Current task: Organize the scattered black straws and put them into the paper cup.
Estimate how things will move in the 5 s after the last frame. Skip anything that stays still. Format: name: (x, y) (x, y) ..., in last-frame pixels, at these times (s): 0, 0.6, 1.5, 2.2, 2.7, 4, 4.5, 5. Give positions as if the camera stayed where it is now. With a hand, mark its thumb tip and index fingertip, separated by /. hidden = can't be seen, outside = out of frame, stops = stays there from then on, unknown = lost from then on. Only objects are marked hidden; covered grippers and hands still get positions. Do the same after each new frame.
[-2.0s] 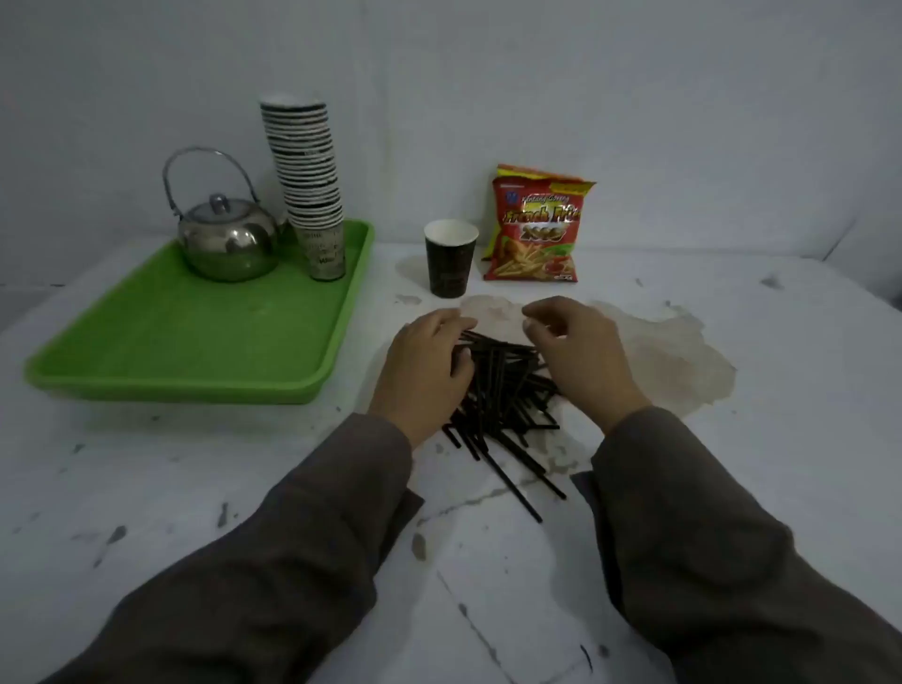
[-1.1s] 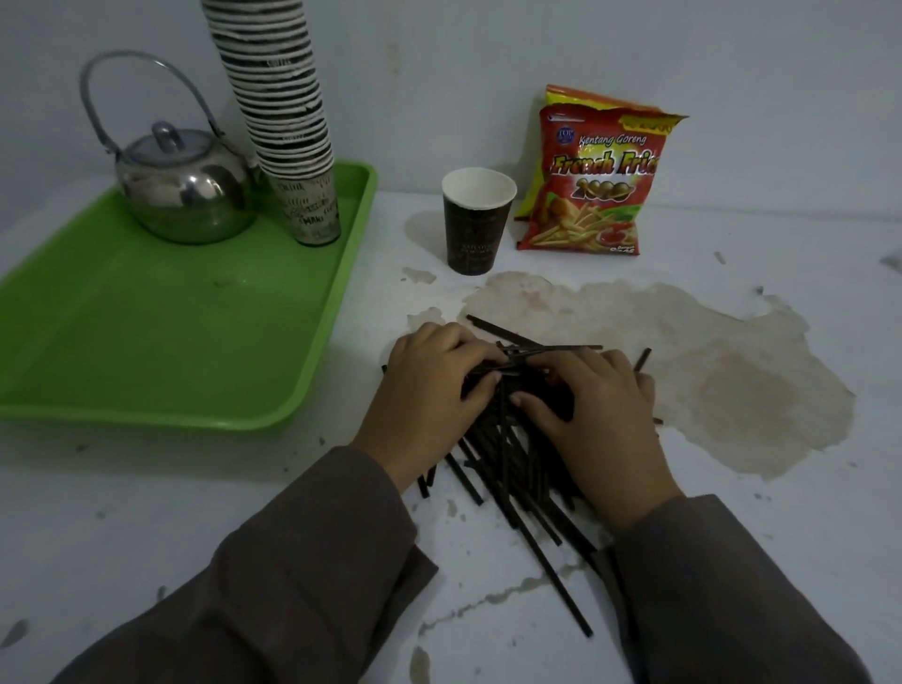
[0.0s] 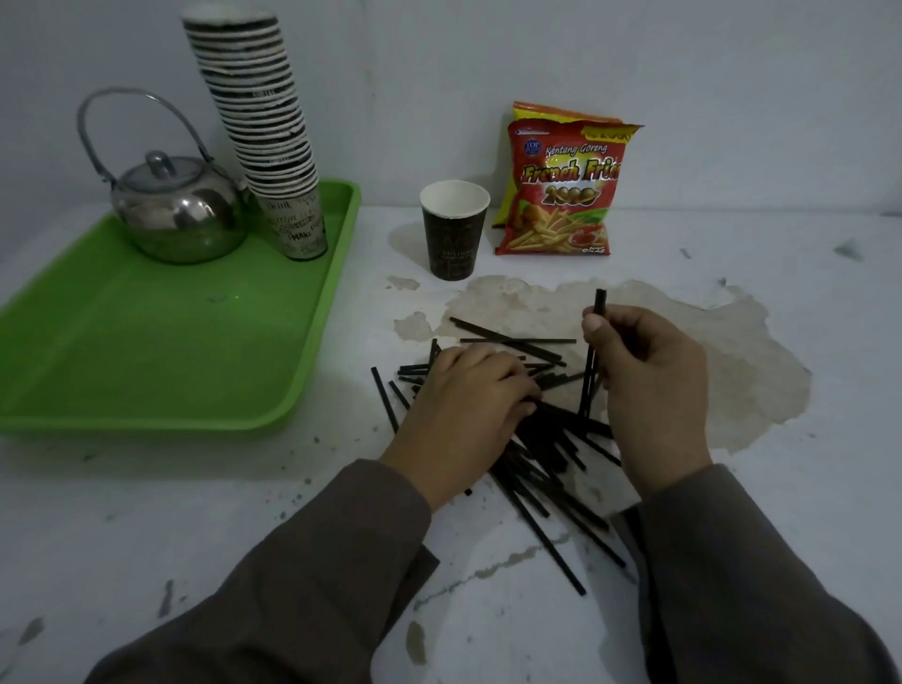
small bunch of black straws: (592, 353) (605, 342) (576, 339) (520, 97) (469, 171) (460, 188) stops
black straw: hidden (495, 374) (514, 342) (448, 125) (448, 167) (482, 194) stops
left hand: (532, 402)/(539, 392) (512, 380)/(522, 369) (518, 356)/(514, 348) (452, 109)/(465, 99) (447, 162)/(460, 144) (471, 388)/(504, 350) (453, 387)/(493, 346) (530, 414)/(553, 379)
right hand: (588, 310)/(581, 306) (623, 298)/(614, 298) (573, 319)/(577, 316) (526, 49)/(517, 46) (465, 142)/(473, 135) (517, 409)/(508, 384) (521, 395)/(511, 391) (604, 359)/(587, 352)

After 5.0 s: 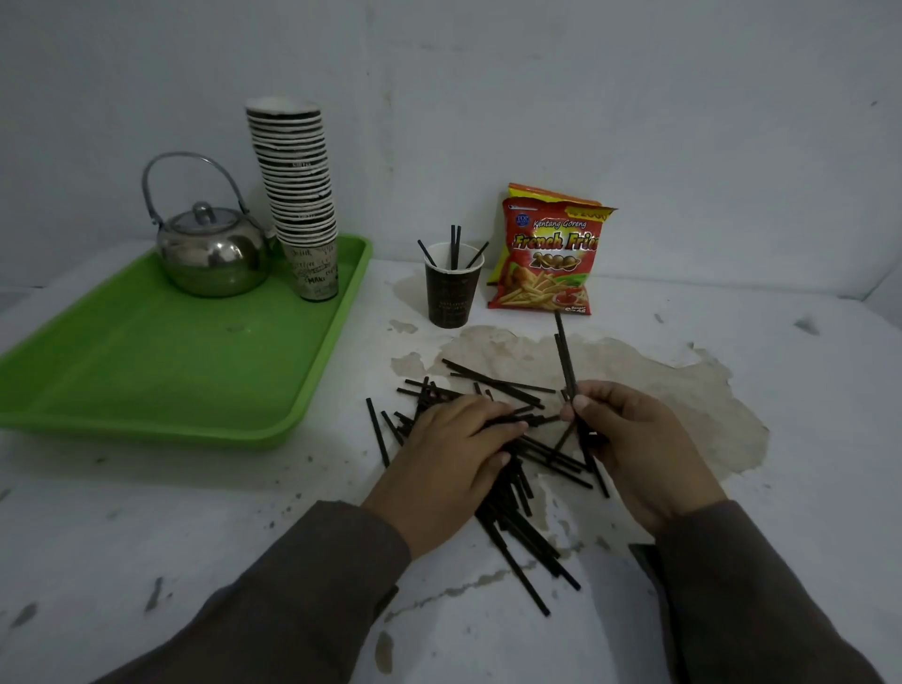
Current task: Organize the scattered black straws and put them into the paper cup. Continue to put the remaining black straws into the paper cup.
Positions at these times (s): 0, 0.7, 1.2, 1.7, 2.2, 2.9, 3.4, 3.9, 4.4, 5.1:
small bunch of black straws: (571, 388) (592, 390) (615, 381) (521, 302) (480, 215) hidden hidden hidden hidden hidden
small bunch of black straws: hidden hidden (461, 385) (445, 270) (450, 212) hidden hidden hidden hidden hidden
small bunch of black straws: hidden hidden hidden hidden hidden hidden hidden hidden (499, 374) (437, 359)
small bunch of black straws: hidden hidden hidden hidden hidden hidden hidden (579, 430) (572, 418) (595, 402)
left hand: (507, 446)/(529, 416) (496, 430)/(507, 420) (457, 397)/(464, 377) (458, 287)/(466, 263) (458, 219)/(458, 210) (459, 313)/(472, 297) (497, 440)/(502, 413) (477, 437)/(506, 433) (479, 372)/(504, 362) (448, 366)/(463, 358)
right hand: (575, 399)/(559, 392) (579, 394)/(574, 386) (603, 384)/(602, 369) (511, 302)/(503, 307) (475, 214)/(473, 211) (503, 282)/(498, 269) (541, 421)/(535, 416) (597, 417)/(603, 411) (553, 403)/(581, 418) (602, 401)/(597, 403)

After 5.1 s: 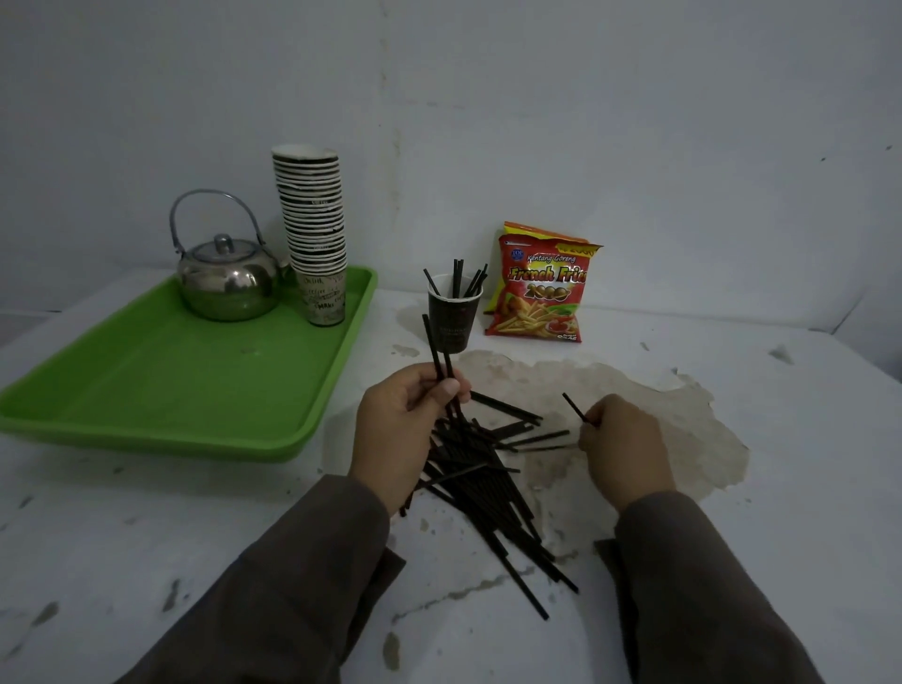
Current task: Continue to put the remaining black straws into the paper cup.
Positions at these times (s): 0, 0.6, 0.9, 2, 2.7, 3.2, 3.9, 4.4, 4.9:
small bunch of black straws: (443, 375) (452, 389) (443, 383) (446, 230) (455, 280) hidden hidden hidden hidden
small bunch of black straws: (586, 420) (539, 460) (529, 458) (488, 248) (465, 281) hidden hidden hidden hidden
small bunch of black straws: hidden hidden hidden hidden hidden hidden hidden (447, 431) (437, 409)
left hand: (452, 382)/(466, 374) (464, 389)/(471, 373) (455, 385)/(464, 371) (456, 230)/(454, 223) (449, 277)/(448, 248) (470, 357)/(483, 352) (478, 456)/(482, 441) (453, 423)/(457, 428) (447, 395)/(453, 386)
right hand: (593, 419)/(588, 421) (531, 463)/(527, 459) (530, 455)/(511, 446) (486, 236)/(489, 237) (471, 266)/(473, 241) (488, 343)/(478, 335) (520, 432)/(505, 425) (555, 405)/(542, 394) (474, 459)/(478, 433)

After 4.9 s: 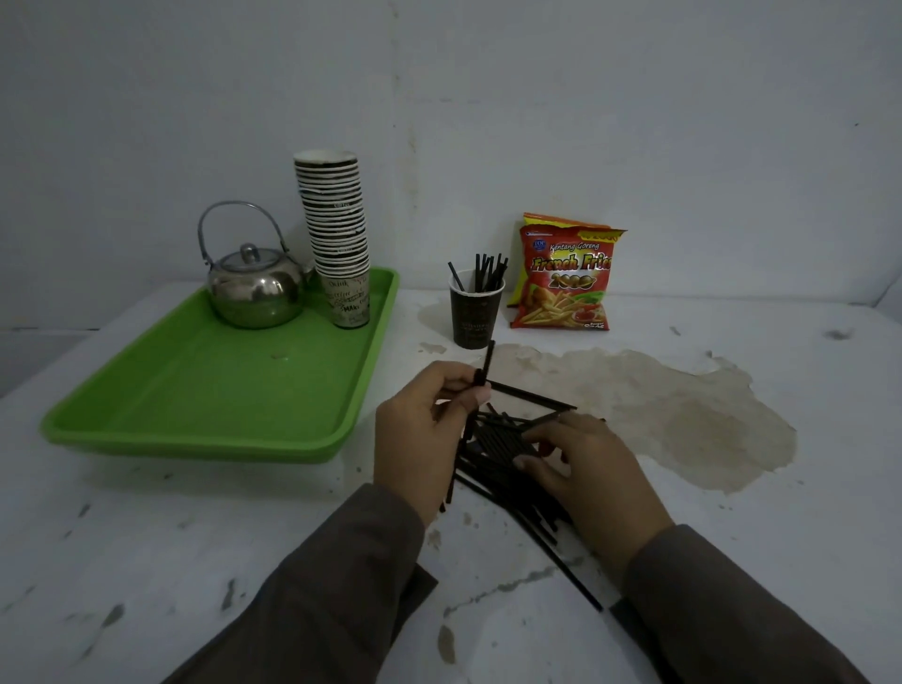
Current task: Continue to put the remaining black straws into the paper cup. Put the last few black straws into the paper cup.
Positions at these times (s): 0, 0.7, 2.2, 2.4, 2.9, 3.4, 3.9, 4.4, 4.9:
small bunch of black straws: (475, 402) (433, 374) (463, 257) (466, 274) hidden hidden hidden hidden hidden
small bunch of black straws: hidden (559, 439) (479, 266) (477, 274) hidden hidden hidden hidden hidden
small bunch of black straws: hidden hidden hidden hidden hidden hidden (513, 455) (448, 369) (442, 370)
left hand: (484, 388)/(491, 377) (436, 360)/(431, 355) (464, 257)/(468, 219) (461, 266)/(470, 249) (494, 399)/(509, 388) (512, 467)/(531, 446) (515, 461)/(525, 458) (454, 363)/(446, 334) (447, 362)/(444, 346)
right hand: (512, 452)/(514, 425) (546, 432)/(535, 435) (486, 252)/(480, 234) (484, 252)/(476, 246) (537, 332)/(530, 320) (551, 428)/(539, 416) (557, 425)/(543, 414) (507, 453)/(501, 432) (503, 459)/(493, 447)

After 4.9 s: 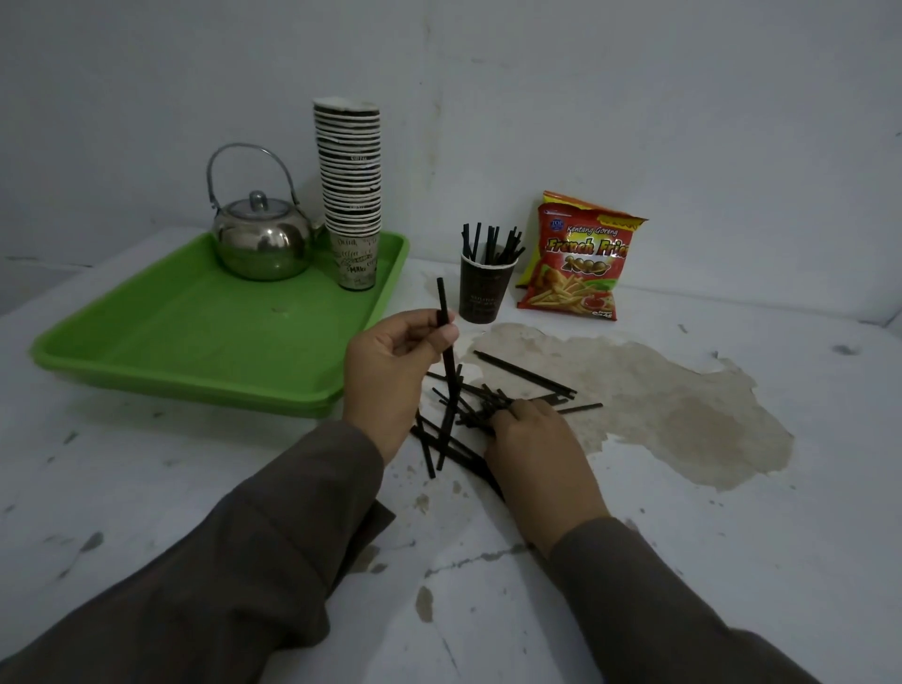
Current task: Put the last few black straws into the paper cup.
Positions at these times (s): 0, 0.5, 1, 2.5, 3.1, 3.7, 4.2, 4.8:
small bunch of black straws: (447, 336) (433, 328) (470, 281) hidden hidden hidden hidden hidden
small bunch of black straws: (496, 415) (565, 399) (568, 291) hidden hidden hidden hidden hidden
small bunch of black straws: hidden hidden hidden (482, 451) (479, 463) (465, 417) (477, 380) (468, 382)
small bunch of black straws: hidden hidden hidden hidden hidden hidden (507, 432) (548, 427)
left hand: (453, 328)/(452, 311) (438, 315)/(424, 288) (476, 263)/(441, 176) (483, 387)/(502, 374) (479, 455)/(502, 430) (467, 432)/(477, 421) (469, 384)/(481, 368) (476, 378)/(486, 360)
right hand: (498, 434)/(489, 422) (558, 380)/(551, 381) (564, 280)/(578, 269) (549, 354)/(538, 352) (524, 441)/(512, 427) (529, 432)/(517, 419) (499, 435)/(506, 423) (539, 409)/(538, 425)

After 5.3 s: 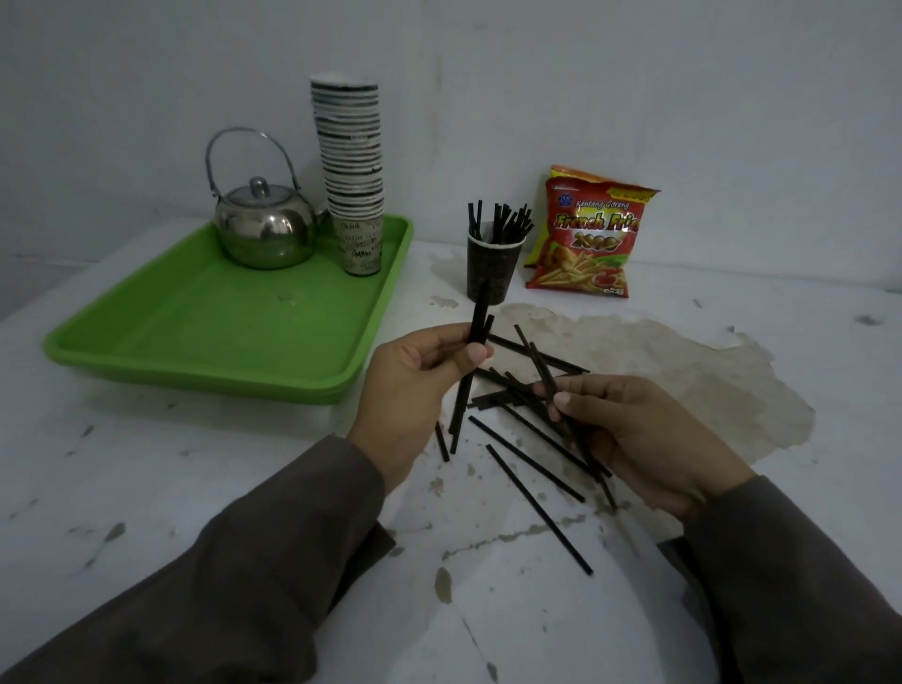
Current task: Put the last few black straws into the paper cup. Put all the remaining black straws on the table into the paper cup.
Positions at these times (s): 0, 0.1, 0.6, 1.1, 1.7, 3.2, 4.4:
small bunch of black straws: (472, 360) (475, 352) (498, 155) (475, 118) (493, 213) hidden hidden
small bunch of black straws: (564, 409) (558, 394) (563, 180) (525, 167) (512, 222) hidden hidden
left hand: (486, 349)/(491, 321) (490, 340)/(496, 314) (507, 162)/(517, 139) (484, 122)/(488, 108) (494, 221)/(496, 217) (491, 404)/(510, 397) (477, 378)/(428, 390)
right hand: (553, 399)/(528, 394) (550, 389)/(527, 387) (560, 178)/(551, 180) (518, 161)/(517, 162) (511, 224)/(510, 225) (552, 402)/(539, 395) (555, 392)/(535, 412)

